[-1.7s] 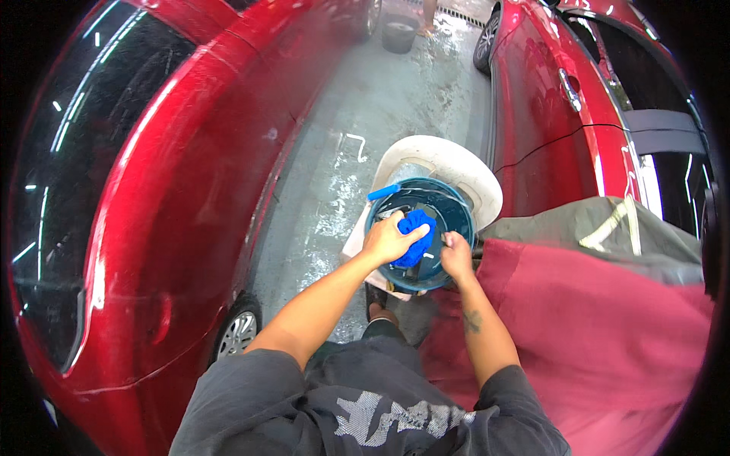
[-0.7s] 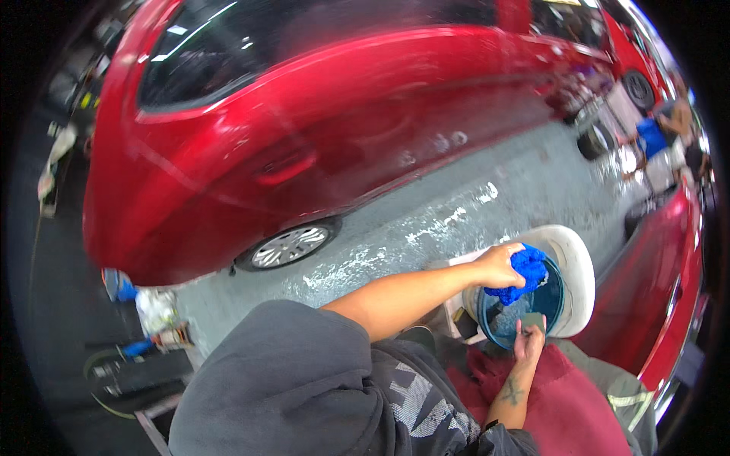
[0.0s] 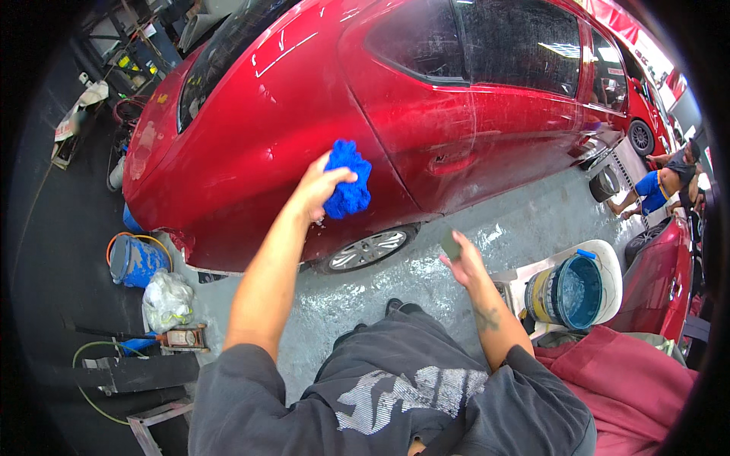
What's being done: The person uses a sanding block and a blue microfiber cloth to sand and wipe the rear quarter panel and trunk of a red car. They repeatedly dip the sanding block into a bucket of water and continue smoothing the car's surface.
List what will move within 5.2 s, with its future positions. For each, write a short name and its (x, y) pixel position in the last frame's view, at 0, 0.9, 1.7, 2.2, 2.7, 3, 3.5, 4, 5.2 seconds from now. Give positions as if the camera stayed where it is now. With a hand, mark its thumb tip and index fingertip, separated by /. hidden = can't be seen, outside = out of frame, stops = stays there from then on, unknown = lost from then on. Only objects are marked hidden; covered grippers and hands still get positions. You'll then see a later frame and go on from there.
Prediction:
blue microfiber cloth: (347, 180) (282, 50) (282, 50) (280, 49) (282, 49) (280, 45) (274, 48) (277, 47) (268, 39)
gray and yellow sanding block: (452, 245) (360, 139) (377, 166) (326, 87) (320, 26) (328, 22) (325, 22) (328, 17) (319, 40)
left hand: (356, 174)/(357, 156) (285, 63)/(291, 36) (279, 61)/(289, 35) (274, 61)/(282, 36) (276, 63)/(281, 37) (278, 61)/(280, 35) (276, 62)/(278, 35) (273, 63)/(275, 36) (268, 50)/(265, 23)
right hand: (456, 238)/(453, 231) (356, 162)/(355, 133) (369, 184)/(369, 155) (324, 120)/(327, 87) (306, 65)/(317, 31) (314, 51)/(331, 21) (317, 40)/(333, 11) (319, 41)/(331, 12) (298, 78)/(304, 44)

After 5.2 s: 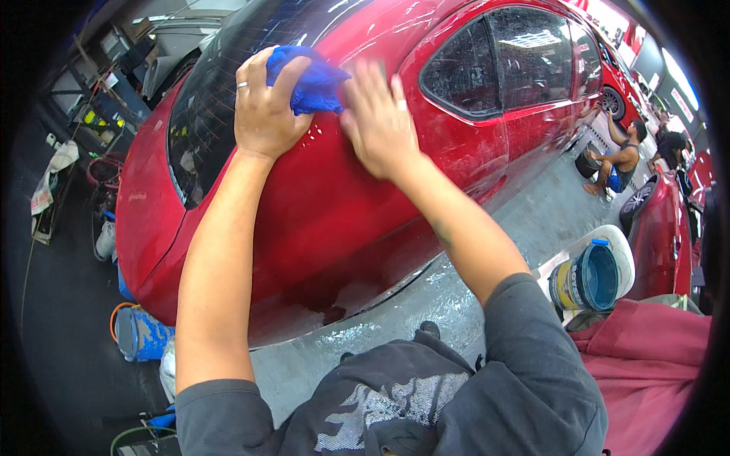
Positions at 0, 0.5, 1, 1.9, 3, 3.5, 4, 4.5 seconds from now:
blue microfiber cloth: (308, 81) (306, 79) (291, 75) (242, 149) (230, 172) (239, 168) (240, 166) (232, 172)
gray and yellow sanding block: (367, 82) (395, 23) (384, 12) (324, 193) (364, 214) (425, 210) (411, 198) (338, 213)
left hand: (304, 96)/(309, 58) (302, 99)/(306, 59) (290, 88)/(278, 55) (241, 160)/(235, 129) (241, 178)/(223, 147) (244, 173)/(232, 142) (249, 176)/(233, 143) (235, 180)/(224, 153)
right hand: (344, 131)/(348, 87) (355, 53)/(370, 18) (359, 35)/(364, 6) (278, 222)/(314, 182) (307, 225)/(360, 213) (394, 201)/(437, 205) (366, 186)/(416, 181) (283, 220)/(337, 199)

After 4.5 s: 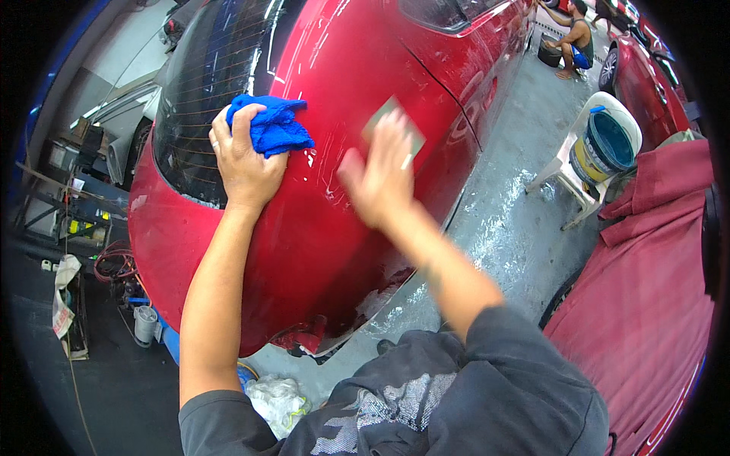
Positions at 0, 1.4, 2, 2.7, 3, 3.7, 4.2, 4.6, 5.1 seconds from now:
blue microfiber cloth: (273, 125) (232, 125) (236, 131) (246, 117) (238, 131) (246, 124) (249, 121) (247, 126) (264, 124)
gray and yellow sanding block: (394, 130) (289, 204) (307, 169) outside (342, 123) (344, 175) (339, 247) (358, 209) (366, 217)
left hand: (277, 136)/(260, 106) (232, 131)/(213, 109) (233, 137)/(218, 109) (241, 126)/(229, 95) (236, 146)/(222, 110) (245, 133)/(229, 107) (248, 129)/(231, 102) (249, 131)/(229, 104) (282, 131)/(246, 101)
right hand: (341, 160)/(385, 120) (264, 253)/(268, 198) (281, 235)/(288, 166) (320, 10)/outside (299, 183)/(327, 115) (297, 231)/(328, 171) (305, 301)/(326, 245) (315, 250)/(353, 201) (331, 259)/(362, 211)

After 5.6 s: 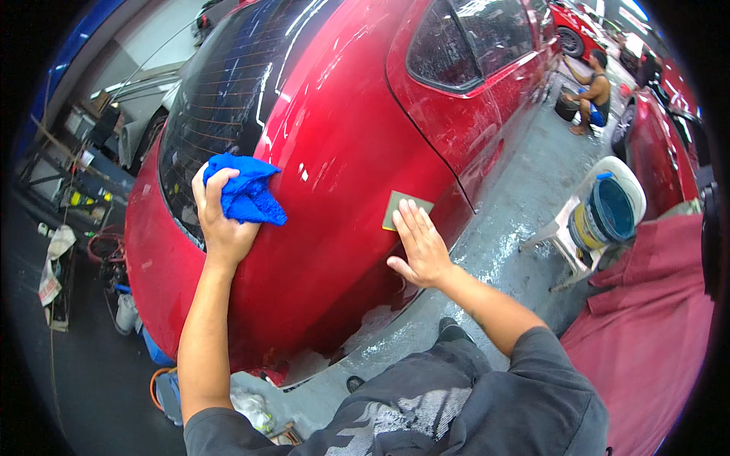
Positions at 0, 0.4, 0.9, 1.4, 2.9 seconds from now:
blue microfiber cloth: (245, 189) (245, 188) (243, 183) (385, 173) (232, 242)
gray and yellow sanding block: (407, 214) (421, 180) (337, 251) (335, 259) (251, 361)
left hand: (254, 201)/(234, 171) (251, 198)/(233, 167) (248, 190)/(225, 170) (426, 231)/(368, 172) (241, 322)/(226, 361)
right hand: (388, 262)/(397, 213) (403, 231)/(408, 179) (322, 307)/(318, 254) (387, 168)/(358, 164) (239, 234)/(210, 227)

